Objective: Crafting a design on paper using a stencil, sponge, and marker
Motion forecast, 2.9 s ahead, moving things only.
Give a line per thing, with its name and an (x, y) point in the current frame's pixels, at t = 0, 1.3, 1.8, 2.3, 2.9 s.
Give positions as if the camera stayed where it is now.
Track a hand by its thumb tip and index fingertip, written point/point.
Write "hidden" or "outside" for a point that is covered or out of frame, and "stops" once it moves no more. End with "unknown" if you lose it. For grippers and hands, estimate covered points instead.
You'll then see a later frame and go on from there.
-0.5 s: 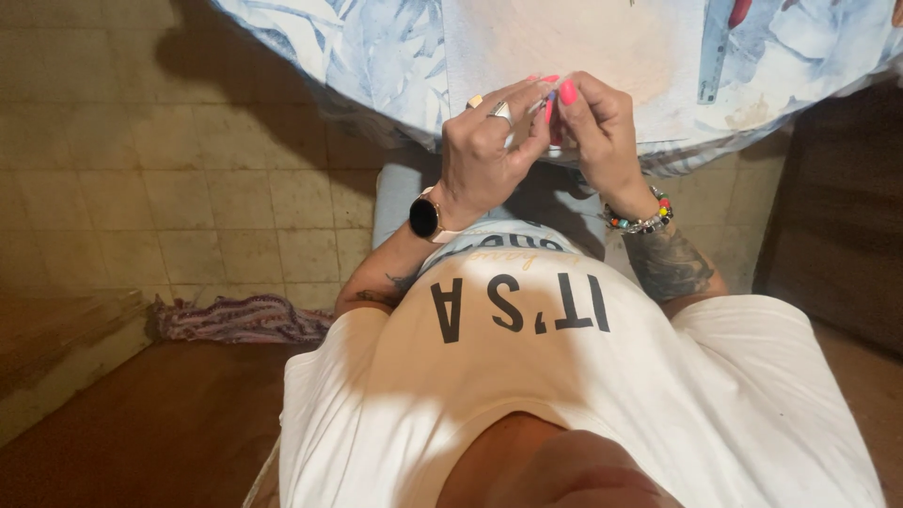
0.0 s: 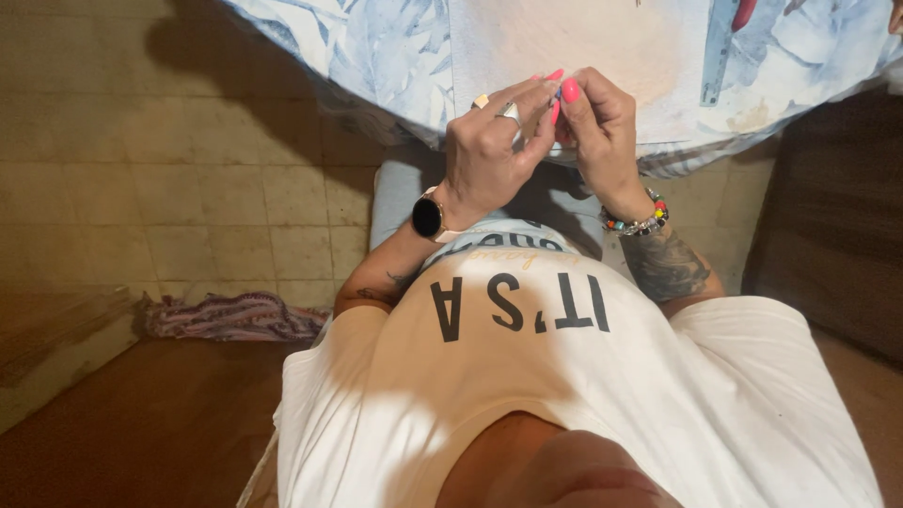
small thin blue-grey craft tool: (555, 97) hidden hidden (575, 93) (572, 97)
left hand: (549, 105)/(555, 85) (541, 162)/(537, 104) (537, 168)/(535, 105) (567, 114)/(569, 78) (564, 108)/(566, 89)
right hand: (567, 86)/(561, 119) (535, 72)/(548, 71) (612, 120)/(629, 116) (582, 82)/(584, 116) (587, 91)/(568, 129)

